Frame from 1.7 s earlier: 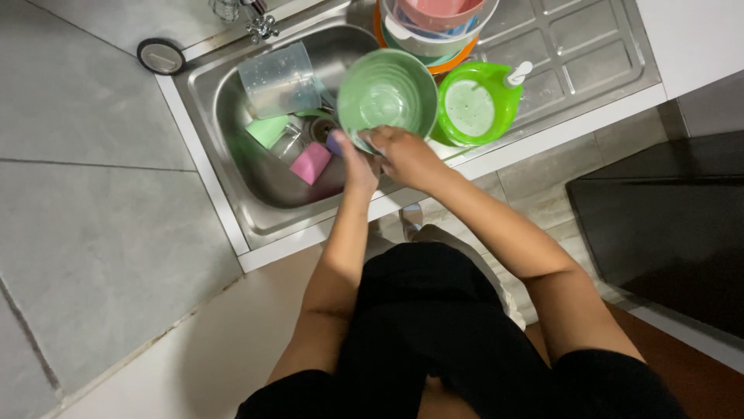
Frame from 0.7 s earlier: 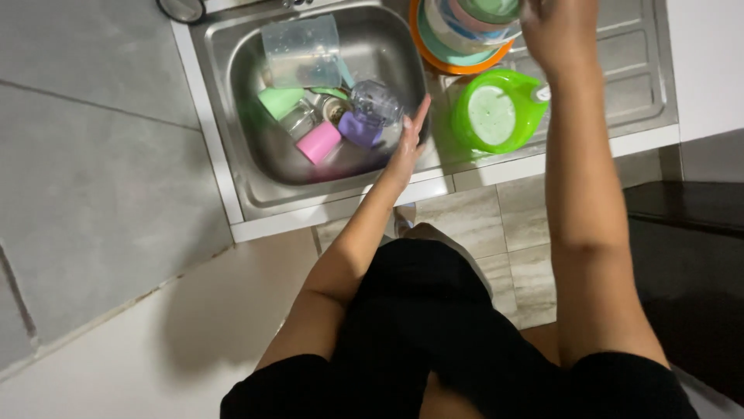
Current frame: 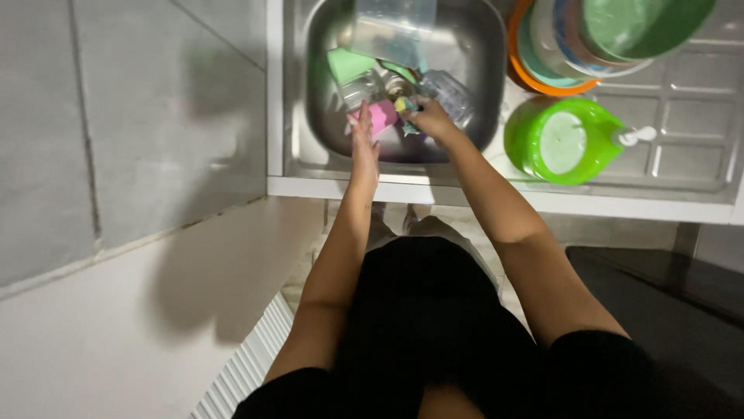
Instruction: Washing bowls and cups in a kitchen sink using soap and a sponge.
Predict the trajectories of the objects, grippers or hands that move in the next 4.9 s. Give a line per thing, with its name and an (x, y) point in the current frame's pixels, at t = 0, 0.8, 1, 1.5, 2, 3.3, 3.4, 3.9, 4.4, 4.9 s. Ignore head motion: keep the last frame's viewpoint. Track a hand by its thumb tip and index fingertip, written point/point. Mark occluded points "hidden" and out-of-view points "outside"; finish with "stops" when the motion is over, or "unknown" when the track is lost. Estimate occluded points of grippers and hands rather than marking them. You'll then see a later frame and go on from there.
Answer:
pink plastic cup: (375, 118) (368, 115) (391, 115) (491, 144) (484, 133) (468, 117) (472, 116) (468, 125) (462, 81) (452, 98)
yellow and green sponge: (407, 112) (376, 113) (420, 117) (571, 124) (562, 132) (503, 73) (506, 73) (487, 82) (474, 97) (483, 122)
left hand: (347, 116)/(362, 100) (348, 130)/(332, 107) (407, 139)/(379, 90) (502, 160)/(485, 103) (497, 134)/(476, 91) (455, 107)/(474, 100) (461, 110)/(475, 103) (477, 117)/(464, 93) (461, 88)/(439, 61) (436, 93)/(458, 94)
right hand: (402, 115)/(406, 106) (381, 128)/(375, 110) (408, 127)/(410, 103) (562, 132)/(591, 120) (553, 138)/(558, 125) (511, 83)/(504, 72) (522, 76)/(505, 73) (499, 85)/(498, 82) (487, 110)/(492, 83) (485, 127)/(495, 100)

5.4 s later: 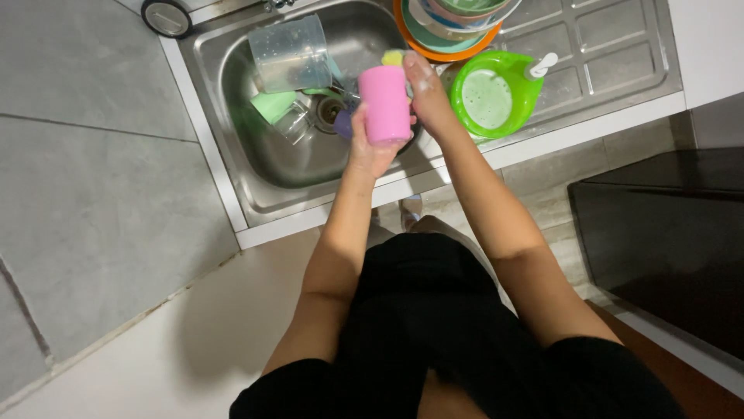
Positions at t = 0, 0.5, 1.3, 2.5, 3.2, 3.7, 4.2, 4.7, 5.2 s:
pink plastic cup: (385, 105) (401, 117) (399, 130) (391, 106) (388, 120) (389, 108) (386, 99) stops
yellow and green sponge: (395, 61) (404, 76) hidden (419, 92) hidden hidden hidden hidden hidden
left hand: (363, 104)/(398, 97) (398, 115)/(401, 103) (408, 125)/(393, 107) (379, 100)/(376, 95) (363, 82)/(367, 79) (366, 78)/(362, 67) (359, 73)/(365, 65) (348, 79)/(368, 68) (344, 78)/(359, 70)
right hand: (408, 60)/(396, 62) (411, 66)/(407, 75) (395, 85)/(402, 92) (416, 99)/(408, 89) (391, 119)/(376, 109) (401, 106)/(382, 93) (378, 126)/(381, 100) (373, 131)/(369, 104) (382, 107)/(383, 94)

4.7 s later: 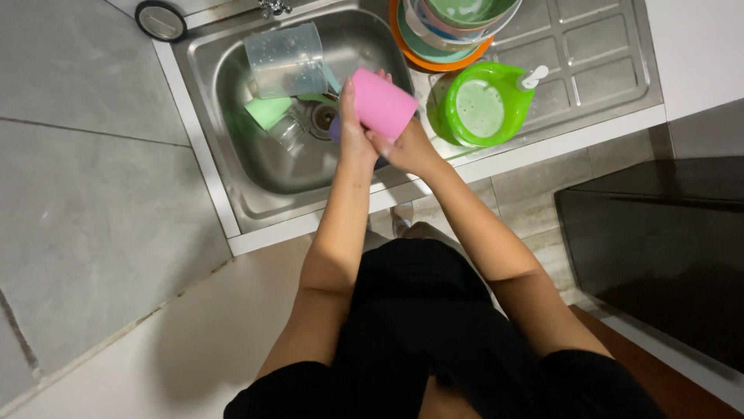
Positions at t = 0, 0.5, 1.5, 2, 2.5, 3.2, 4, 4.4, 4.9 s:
pink plastic cup: (382, 104) (383, 101) (380, 99) (387, 92) (386, 99) (393, 100) (377, 101) (395, 93) (385, 92)
yellow and green sponge: hidden hidden hidden hidden hidden hidden (397, 97) (381, 116) (379, 111)
left hand: (347, 82)/(367, 72) (344, 82)/(359, 74) (365, 82)/(370, 67) (368, 83)/(377, 78) (375, 87)/(380, 80) (383, 87)/(394, 82) (395, 111)/(386, 88) (404, 111)/(399, 87) (408, 119)/(394, 96)
right hand: (372, 135)/(368, 108) (381, 111)/(382, 98) (385, 119)/(385, 96) (390, 116)/(384, 93) (395, 103)/(388, 96) (392, 123)/(389, 99) (407, 107)/(401, 77) (396, 117)/(385, 104) (388, 109)/(382, 101)

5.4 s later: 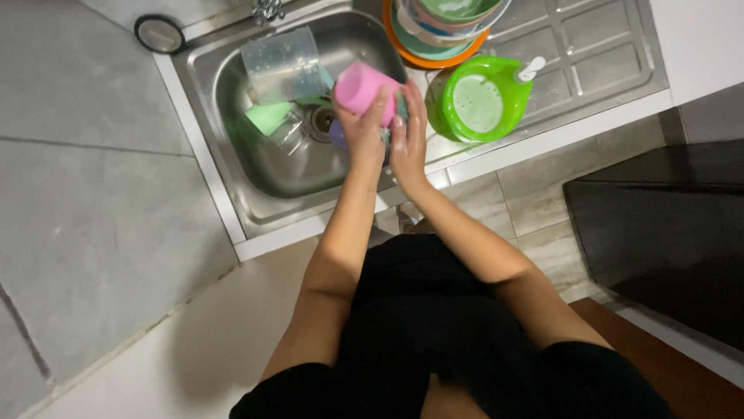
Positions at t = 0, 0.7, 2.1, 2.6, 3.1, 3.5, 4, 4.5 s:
pink plastic cup: (367, 94) outside outside stops
purple plastic cup: (338, 133) (338, 133) (341, 143) (350, 133) (356, 124) (372, 113) (345, 107) (340, 100)
yellow and green sponge: (400, 108) outside (374, 140) (377, 119) (448, 85) (449, 93) (368, 72) (352, 88)
left hand: (382, 90)/(350, 74) (418, 114)/(419, 86) (313, 151)/(303, 133) (350, 150)/(337, 119) (354, 109)/(344, 104) (351, 99)/(358, 89) (337, 97)/(329, 82) (332, 99)/(347, 90)
right hand: (399, 116)/(407, 91) outside (363, 130)/(362, 130) (369, 127)/(372, 120) (444, 91)/(453, 76) (442, 105)/(442, 91) (373, 91)/(372, 71) (365, 99)/(359, 79)

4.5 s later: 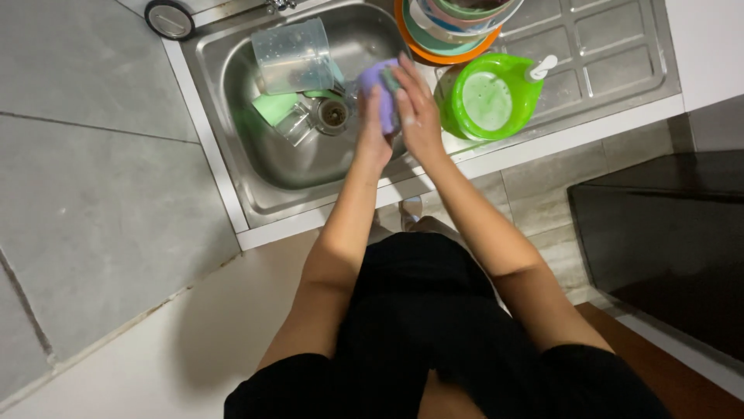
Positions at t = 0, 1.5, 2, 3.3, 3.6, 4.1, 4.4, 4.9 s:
purple plastic cup: (380, 93) (368, 93) (385, 89) (389, 105) (385, 101) (402, 105) (408, 113) (386, 106)
yellow and green sponge: (392, 81) (379, 69) (415, 91) (404, 71) (389, 127) (480, 92) (481, 83) hidden
left hand: (367, 92)/(380, 83) (358, 93)/(350, 80) (364, 90)/(392, 84) (381, 105)/(377, 95) (369, 108)/(379, 97) (381, 101)/(395, 101) (394, 113)/(390, 102) (355, 80)/(362, 79)
right hand: (404, 94)/(399, 73) (389, 82)/(386, 58) (415, 99)/(415, 71) (415, 79)/(409, 66) (405, 139)/(389, 122) (483, 100)/(483, 87) (476, 87)/(481, 78) (401, 129)/(391, 116)

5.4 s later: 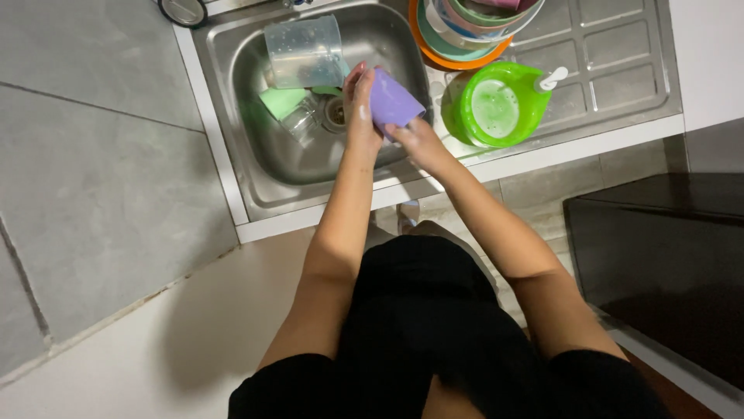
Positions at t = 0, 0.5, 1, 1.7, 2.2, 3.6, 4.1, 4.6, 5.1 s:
purple plastic cup: (393, 102) (384, 104) (390, 98) (393, 90) (395, 89) (404, 91) (404, 95) (398, 108) (393, 120)
left hand: (369, 74)/(366, 66) (363, 88)/(379, 71) (361, 73)/(380, 64) (363, 67)/(373, 59) (371, 71)/(383, 61) (385, 79)/(396, 69) (391, 90)/(394, 77) (401, 100)/(392, 71) (404, 107)/(394, 84)
right hand: (390, 129)/(384, 113) (408, 89)/(392, 84) (394, 95)/(384, 86) (388, 107)/(388, 92) (390, 107)/(392, 91) (423, 79)/(401, 74) (413, 95)/(398, 84) (392, 106)/(389, 82) (401, 105)/(392, 83)

